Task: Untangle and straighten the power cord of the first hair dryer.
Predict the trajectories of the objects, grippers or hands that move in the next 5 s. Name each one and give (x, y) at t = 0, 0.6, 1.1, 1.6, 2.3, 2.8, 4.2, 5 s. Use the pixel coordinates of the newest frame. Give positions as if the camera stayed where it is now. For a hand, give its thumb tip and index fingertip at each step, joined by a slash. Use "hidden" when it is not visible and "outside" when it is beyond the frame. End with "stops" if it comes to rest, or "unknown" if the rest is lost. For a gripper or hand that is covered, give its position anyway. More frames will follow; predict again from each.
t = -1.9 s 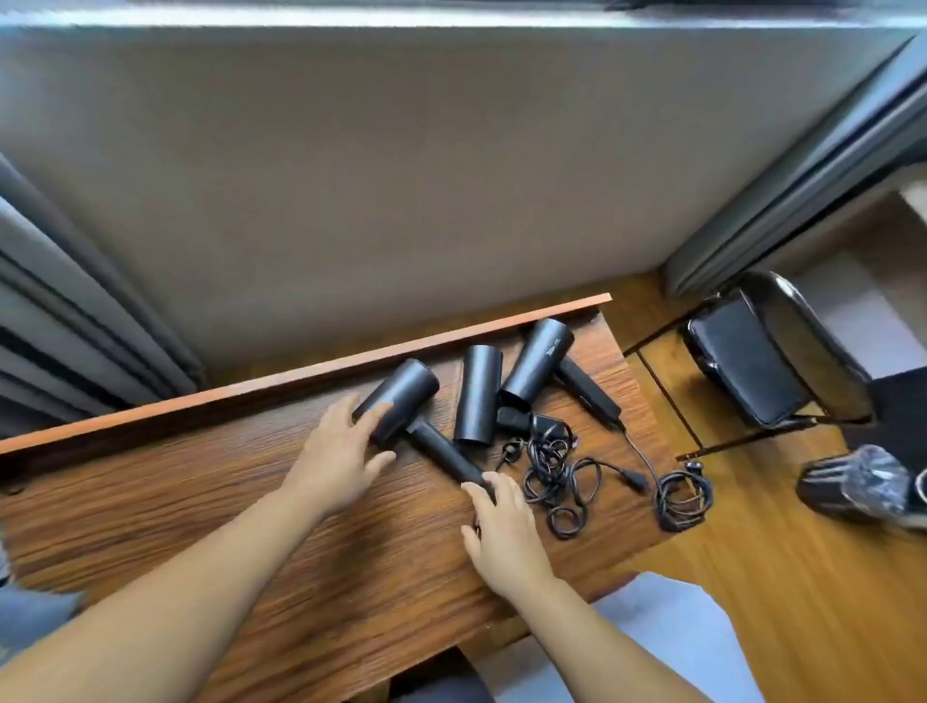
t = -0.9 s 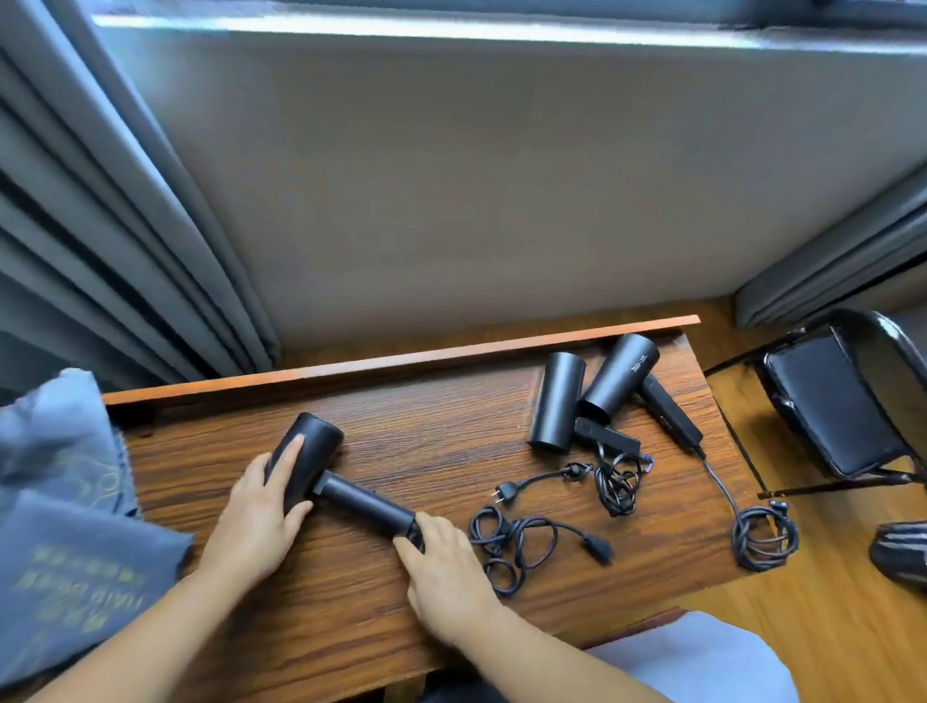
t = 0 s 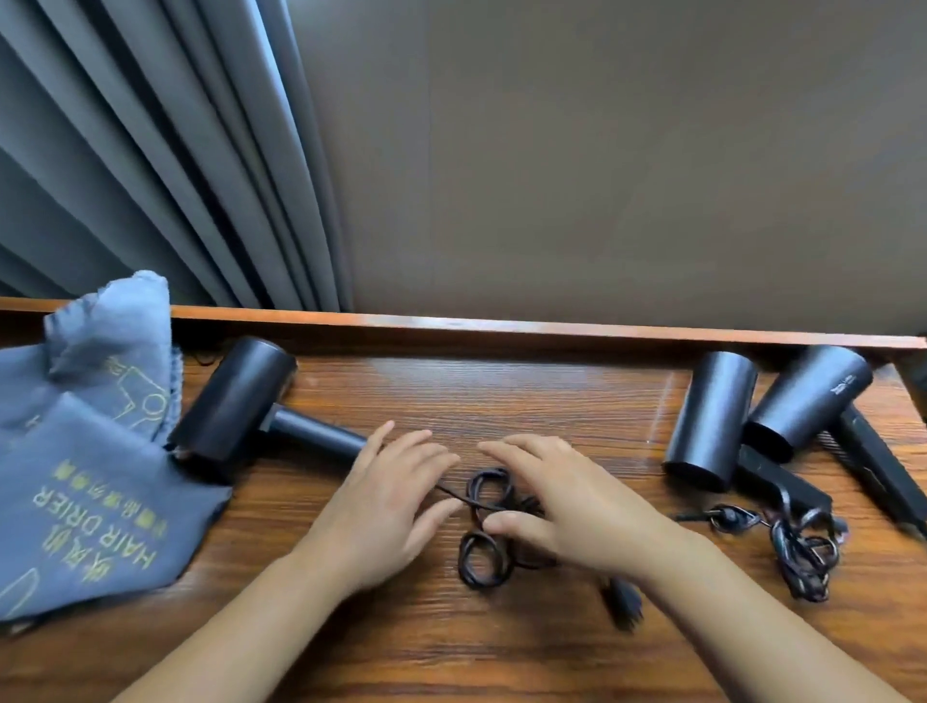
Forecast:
black power cord with plug: (495, 529) (525, 572) (504, 522) (505, 523) (494, 507) (493, 518) (509, 568) (500, 551)
left hand: (459, 499)/(458, 454) (519, 556)/(519, 509) (483, 499)/(490, 478) (507, 503)/(506, 481) (484, 481)/(488, 465) (480, 477)/(495, 467) (506, 534)/(510, 514) (491, 512)/(518, 493)
right hand: (479, 520)/(472, 432) (557, 567)/(547, 537) (557, 508)/(557, 506) (508, 482)/(530, 504) (545, 481)/(532, 459) (523, 510)/(518, 479) (508, 553)/(509, 502) (520, 506)/(507, 500)

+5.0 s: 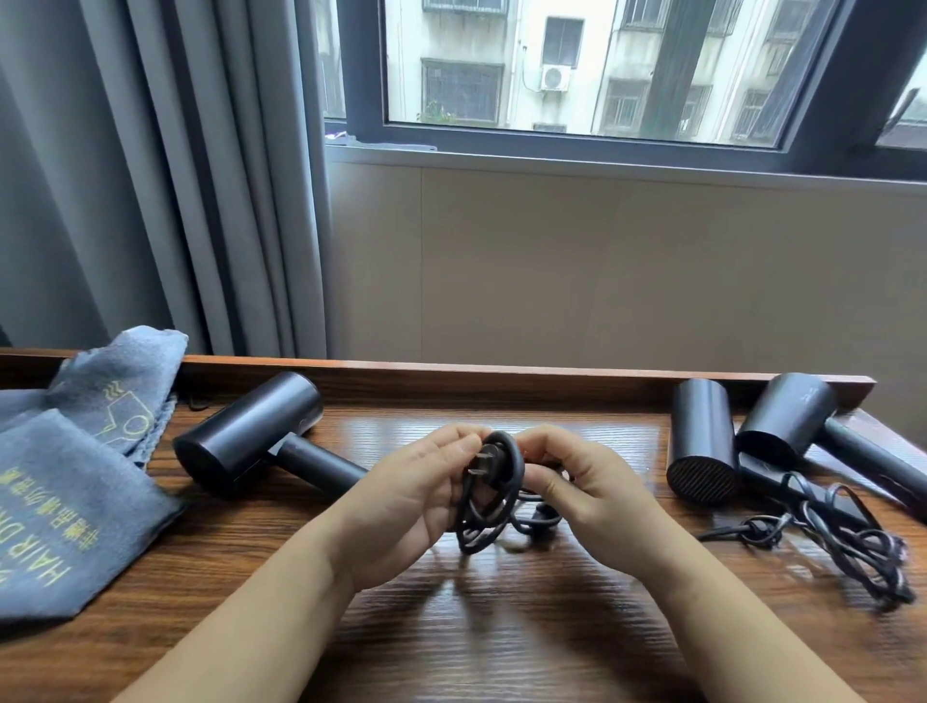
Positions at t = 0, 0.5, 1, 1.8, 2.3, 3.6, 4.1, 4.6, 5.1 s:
black power cord with plug: (494, 493) (513, 480) (507, 479) (486, 476) (515, 507) (498, 524) (502, 539) (498, 540) (513, 554)
left hand: (480, 445)/(508, 442) (495, 455)/(487, 416) (510, 482)/(500, 454) (471, 447)/(487, 427) (503, 458)/(501, 428) (470, 435)/(481, 437) (474, 453)/(464, 458) (482, 453)/(479, 461) (480, 480)/(465, 486)
right hand: (513, 468)/(499, 462) (522, 440)/(524, 451) (513, 442)/(513, 453) (488, 459)/(501, 496) (519, 440)/(501, 427) (505, 463)/(503, 444) (505, 465)/(496, 436) (498, 473)/(504, 448) (517, 462)/(520, 460)

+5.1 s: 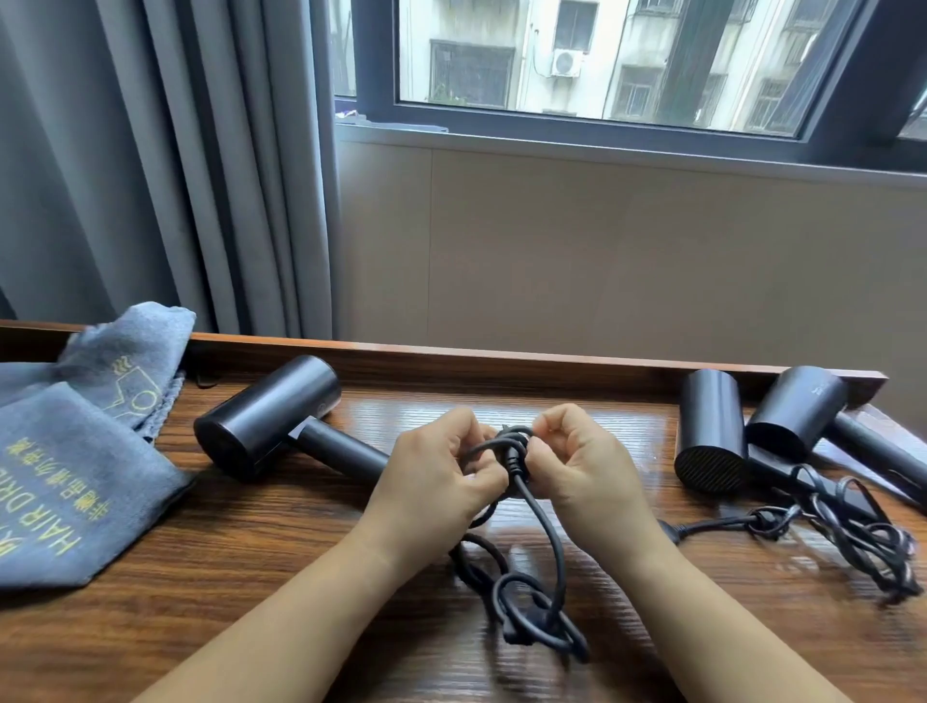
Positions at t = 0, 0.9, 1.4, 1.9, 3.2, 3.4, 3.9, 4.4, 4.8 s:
black power cord with plug: (521, 536) (520, 543) (493, 497) (512, 476) (513, 487) (512, 485) (507, 507) (503, 519) (491, 518)
left hand: (490, 463)/(475, 467) (499, 461)/(510, 425) (456, 425)/(461, 411) (449, 408)/(417, 372) (512, 462)/(532, 447) (508, 457)/(526, 441) (521, 438)/(516, 471) (512, 447)/(543, 417) (485, 437)/(495, 450)
right hand: (526, 446)/(530, 444) (523, 445)/(508, 427) (522, 413)/(518, 437) (592, 394)/(581, 426) (550, 450)/(519, 416) (544, 435)/(516, 421) (537, 447)/(519, 440) (548, 454)/(506, 447) (537, 456)/(532, 429)

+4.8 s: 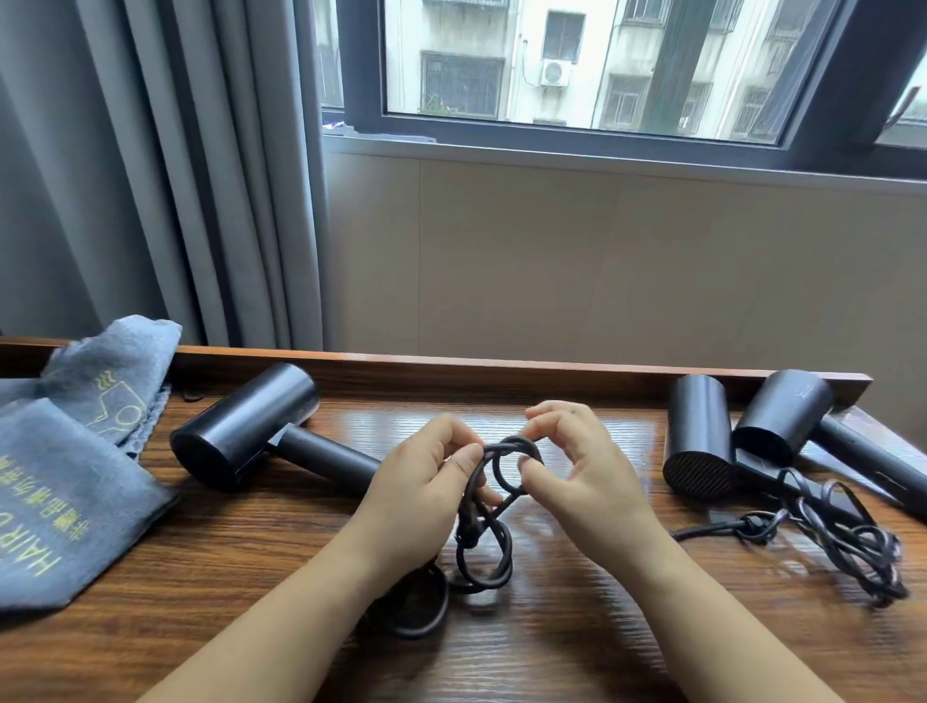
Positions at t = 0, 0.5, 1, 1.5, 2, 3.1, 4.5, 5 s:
black power cord with plug: (478, 529) (482, 545) (476, 529) (449, 540) (462, 508) (466, 515) (460, 532) (460, 531)
left hand: (471, 447)/(481, 460) (486, 457)/(513, 431) (462, 432)/(470, 405) (441, 415)/(442, 380) (442, 414)/(444, 370) (479, 460)/(467, 447) (431, 408)/(441, 410) (417, 401)/(426, 383)
right hand: (524, 466)/(518, 438) (525, 455)/(510, 412) (527, 428)/(512, 402) (469, 524)/(451, 524) (490, 506)/(484, 480) (533, 426)/(555, 378) (542, 449)/(525, 459) (538, 434)/(510, 409)

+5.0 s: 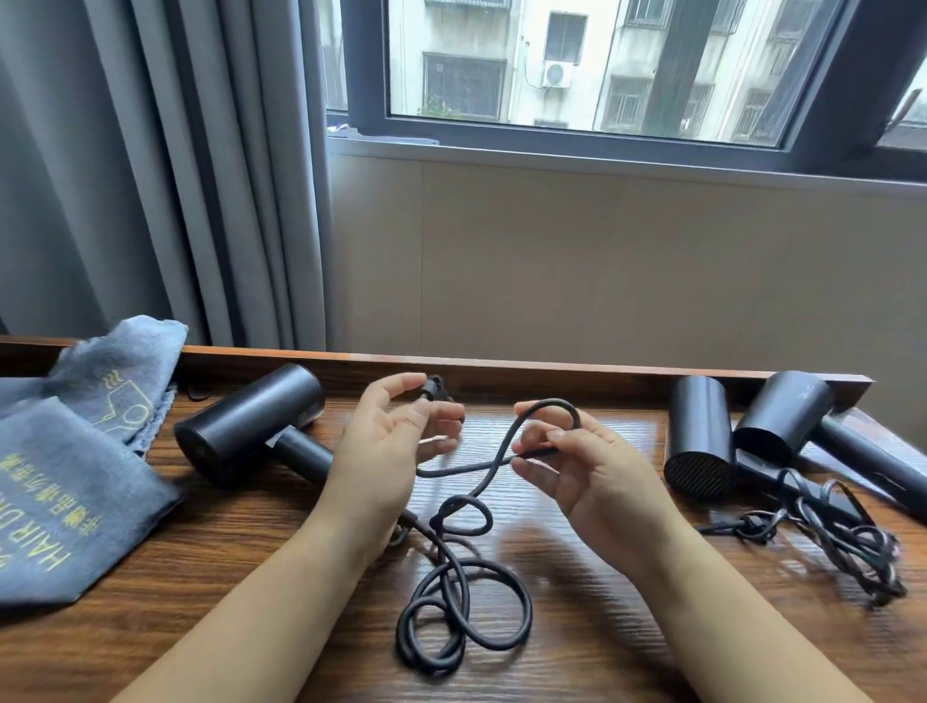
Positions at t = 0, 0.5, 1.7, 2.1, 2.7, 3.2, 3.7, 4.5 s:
black power cord with plug: (463, 529) (493, 518) (502, 513) (505, 524) (504, 520) (505, 519) (501, 507) (515, 540)
left hand: (421, 400)/(430, 383) (503, 505)/(522, 413) (464, 439)/(482, 433) (502, 458)/(506, 449) (469, 434)/(496, 429) (483, 431)/(468, 460) (462, 430)/(464, 398) (522, 477)/(524, 453)
right hand: (541, 433)/(514, 408) (619, 386)/(618, 370) (524, 456)/(519, 451) (518, 450)/(522, 441) (523, 464)/(506, 438) (513, 462)/(511, 452) (520, 433)/(508, 462) (569, 399)/(567, 470)

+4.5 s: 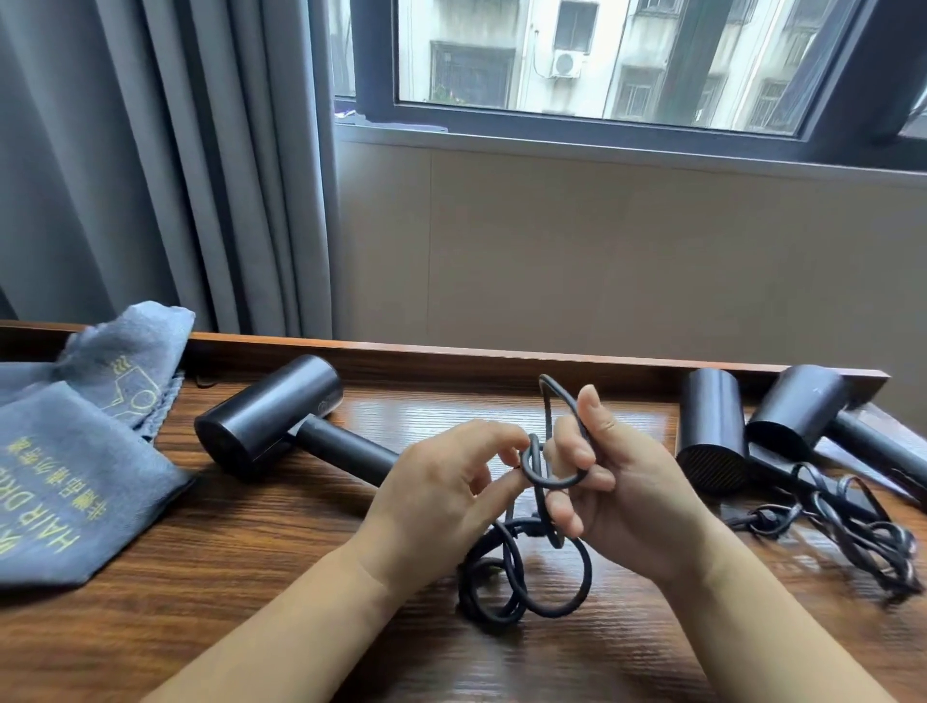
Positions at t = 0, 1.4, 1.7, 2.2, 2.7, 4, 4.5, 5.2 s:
black power cord with plug: (524, 529) (500, 516) (500, 526) (520, 518) (514, 504) (516, 506) (486, 505) (531, 445)
left hand: (532, 466)/(534, 443) (455, 379)/(462, 446) (466, 388)/(490, 444) (506, 468)/(508, 441) (472, 446)/(474, 438) (493, 429)/(490, 393) (510, 432)/(499, 461) (499, 431)/(497, 366)
right hand: (581, 387)/(579, 459) (553, 415)/(595, 416) (491, 468)/(493, 457) (545, 419)/(529, 424) (609, 405)/(608, 407) (644, 368)/(618, 359) (577, 435)/(551, 363) (560, 408)/(556, 417)

